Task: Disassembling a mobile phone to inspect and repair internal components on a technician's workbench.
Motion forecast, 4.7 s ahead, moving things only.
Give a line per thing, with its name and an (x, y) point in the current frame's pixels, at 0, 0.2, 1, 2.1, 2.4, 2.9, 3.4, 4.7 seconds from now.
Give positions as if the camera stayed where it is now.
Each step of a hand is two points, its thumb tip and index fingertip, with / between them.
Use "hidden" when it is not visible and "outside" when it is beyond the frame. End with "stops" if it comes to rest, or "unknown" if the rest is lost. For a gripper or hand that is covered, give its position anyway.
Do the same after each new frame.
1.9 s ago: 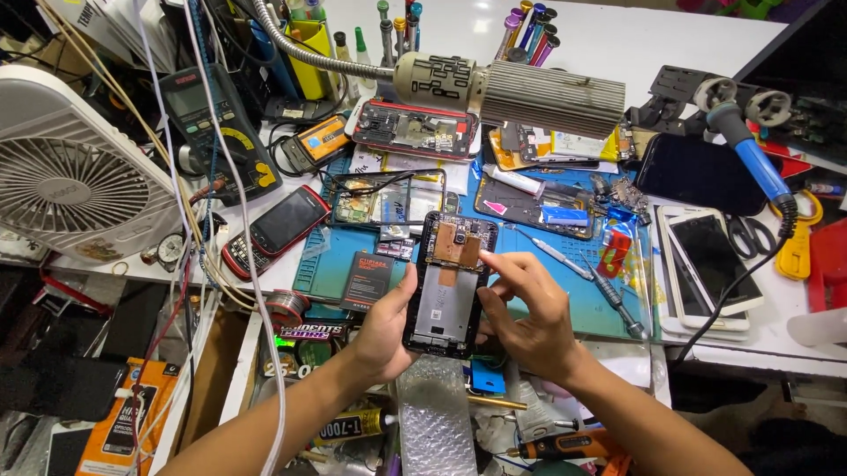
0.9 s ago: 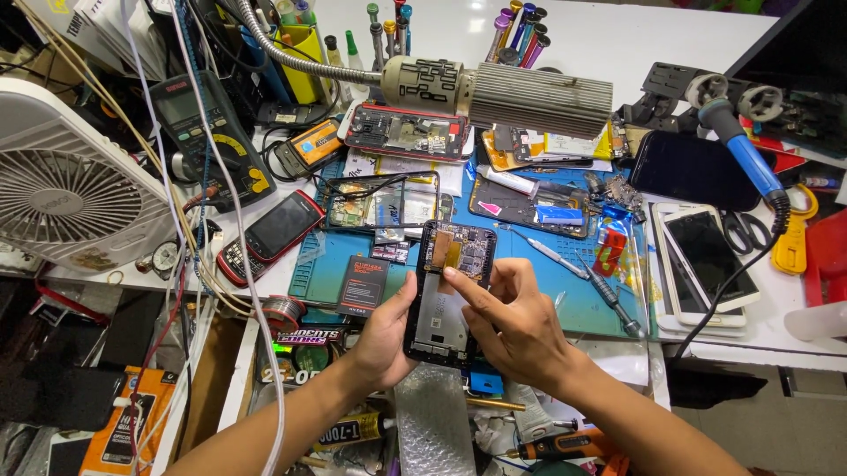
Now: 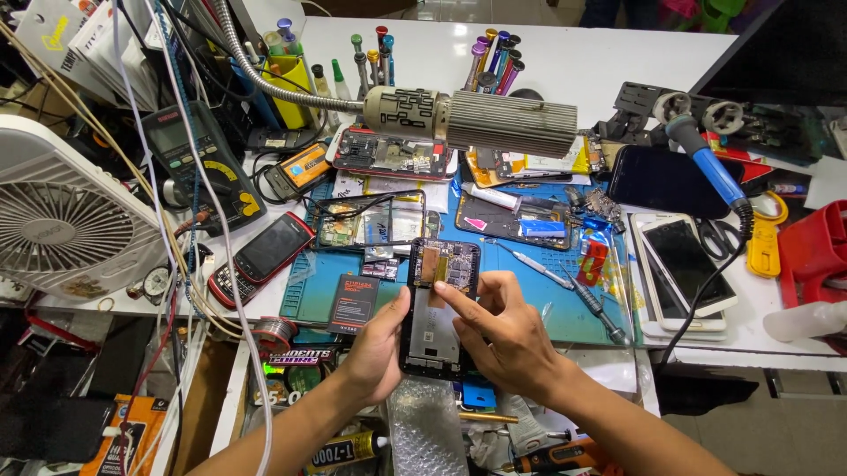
opened black smartphone with copper foil: (439, 308) (439, 308) (430, 318) (442, 334) (442, 336) (438, 340) (441, 331) (441, 330)
left hand: (408, 287)/(448, 291) (409, 286)/(446, 285) (426, 296)/(443, 300) (452, 321)/(457, 320) (442, 310)/(454, 326) (445, 309)/(454, 324) (442, 317)/(446, 319) (441, 317)/(432, 334)
right hand: (460, 317)/(446, 284) (459, 317)/(447, 283) (451, 337)/(450, 311) (467, 311)/(472, 326) (473, 309)/(460, 323) (470, 313)/(474, 343) (464, 315)/(467, 276) (461, 319)/(467, 292)

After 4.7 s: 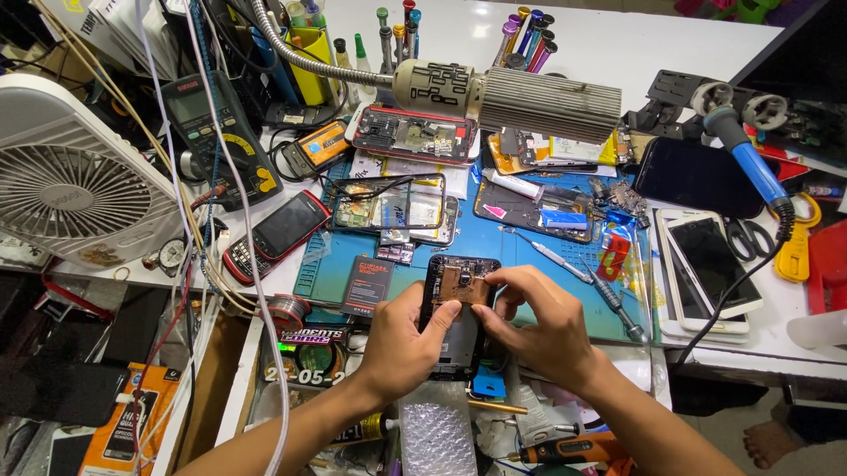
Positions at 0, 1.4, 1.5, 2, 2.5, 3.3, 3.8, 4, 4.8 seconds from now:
opened black smartphone with copper foil: (457, 317) (457, 324) (458, 325) (466, 341) (468, 338) (460, 328) (466, 330) (469, 329) (458, 340)
left hand: (457, 304)/(447, 321) (466, 306)/(465, 302) (468, 307)/(468, 301) (475, 314)/(487, 306) (477, 318)/(479, 306) (465, 310)/(473, 286) (468, 319)/(472, 300) stops
right hand: (478, 308)/(487, 280) (484, 312)/(503, 271) (487, 312)/(506, 271) (487, 321)/(496, 269) (489, 320)/(493, 268) (500, 295)/(505, 245) (489, 309)/(478, 303) (490, 309)/(485, 314) (492, 300)/(471, 313)

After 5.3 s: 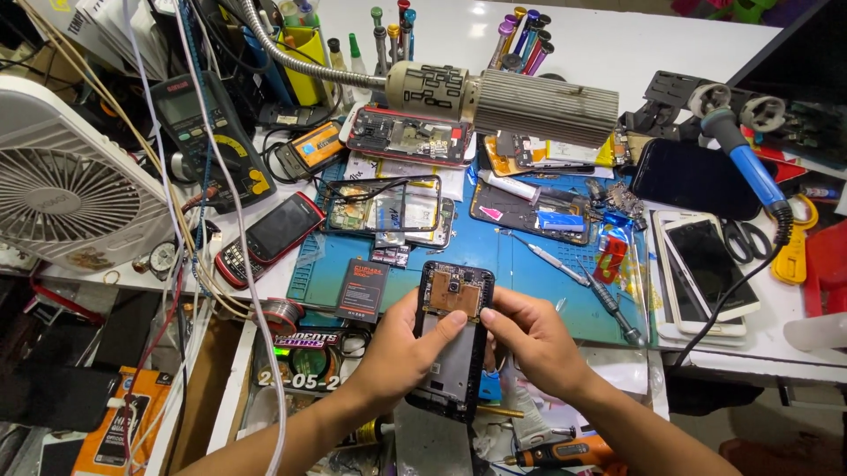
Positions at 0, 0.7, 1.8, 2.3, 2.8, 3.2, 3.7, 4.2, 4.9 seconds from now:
left hand: (461, 313)/(466, 301) (467, 320)/(470, 305) (457, 315)/(444, 325) (458, 318)/(438, 333) (457, 318)/(435, 336) (457, 317)/(437, 335) (458, 318)/(438, 335) (460, 317)/(466, 304) (459, 307)/(466, 289)
right hand: (483, 315)/(459, 300) (476, 325)/(463, 314) (472, 315)/(482, 287) (475, 320)/(482, 288) (471, 321)/(483, 291) (471, 322)/(482, 289) (474, 322)/(484, 290) (476, 319)/(487, 288) (474, 333)/(470, 289)

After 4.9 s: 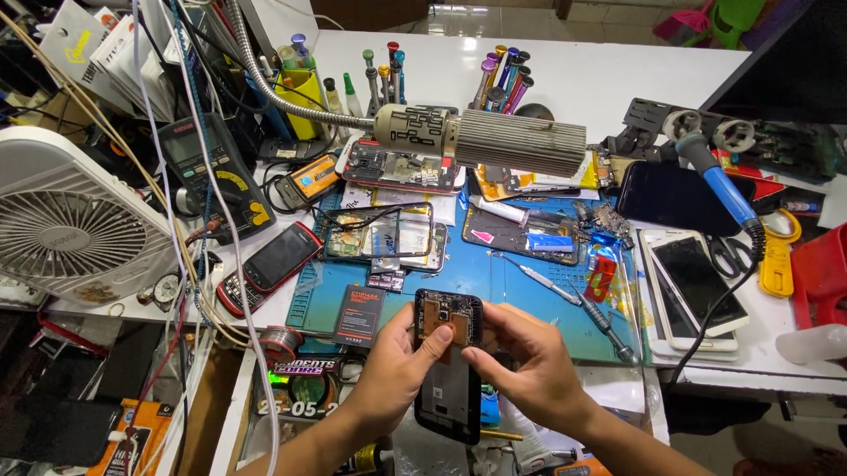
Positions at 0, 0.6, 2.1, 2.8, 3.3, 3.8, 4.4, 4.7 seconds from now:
opened black smartphone with copper foil: (447, 364) (455, 361) (459, 389) (455, 378) (454, 365) (438, 360) (434, 361) (429, 384)
left hand: (450, 327)/(457, 310) (436, 321)/(459, 308) (435, 351)/(458, 343) (430, 340)/(463, 327) (451, 345)/(457, 322) (447, 344)/(437, 344) (438, 341)/(431, 349) (438, 331)/(445, 340)
right hand: (465, 352)/(460, 309) (462, 346)/(460, 295) (460, 372)/(457, 312) (472, 357)/(469, 306) (474, 352)/(468, 300) (460, 357)/(477, 303) (455, 357)/(460, 325) (464, 356)/(455, 328)

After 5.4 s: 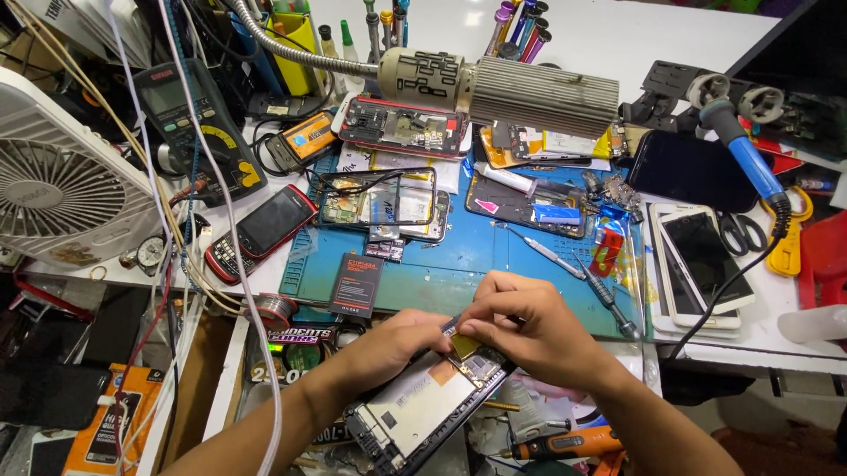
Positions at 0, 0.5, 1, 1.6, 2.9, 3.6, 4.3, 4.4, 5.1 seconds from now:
opened black smartphone with copper foil: (431, 397) (435, 400) (437, 400) (432, 392) (453, 339) (448, 330) (455, 337) (456, 338) (462, 345)
left hand: (451, 344)/(454, 354) (451, 357)/(467, 367) (454, 357)/(474, 361) (465, 347)/(461, 355) (459, 319)/(469, 291) (455, 317)/(460, 294) (461, 333)/(458, 325) (462, 336)/(456, 326) (467, 343)/(461, 337)
right hand: (460, 331)/(457, 332) (471, 344)/(462, 349) (469, 343)/(464, 349) (481, 343)/(471, 335) (495, 322)/(492, 264) (482, 335)/(469, 309) (479, 336)/(474, 317) (478, 335)/(476, 315) (484, 329)/(483, 327)

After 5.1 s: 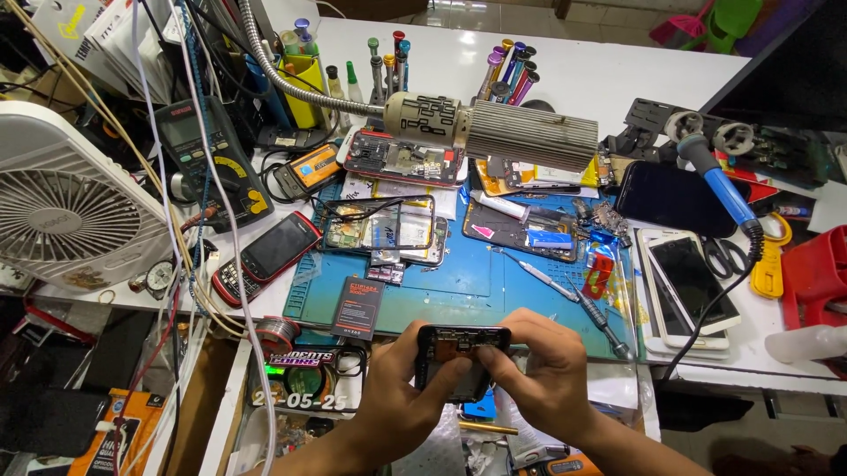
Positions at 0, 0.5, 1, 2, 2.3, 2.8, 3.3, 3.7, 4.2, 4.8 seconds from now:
opened black smartphone with copper foil: (459, 362) (455, 363) (449, 368) (441, 370) (440, 371) (442, 371) (444, 364) (449, 355) stops
left hand: (465, 360)/(459, 355) (458, 338)/(460, 315) (449, 326)/(455, 303) (455, 329)/(450, 297) (456, 329)/(446, 292) (453, 331)/(410, 285) (452, 326)/(435, 287) (455, 335)/(423, 267) (454, 334)/(429, 270) (455, 337)/(421, 266)
right hand: (480, 347)/(479, 346) (478, 349)/(466, 337) (474, 352)/(446, 317) (463, 363)/(442, 325) (460, 366)/(440, 326) (464, 365)/(442, 331) (478, 339)/(438, 326) (476, 343)/(447, 335) (474, 334)/(473, 357) (470, 332)/(486, 363)

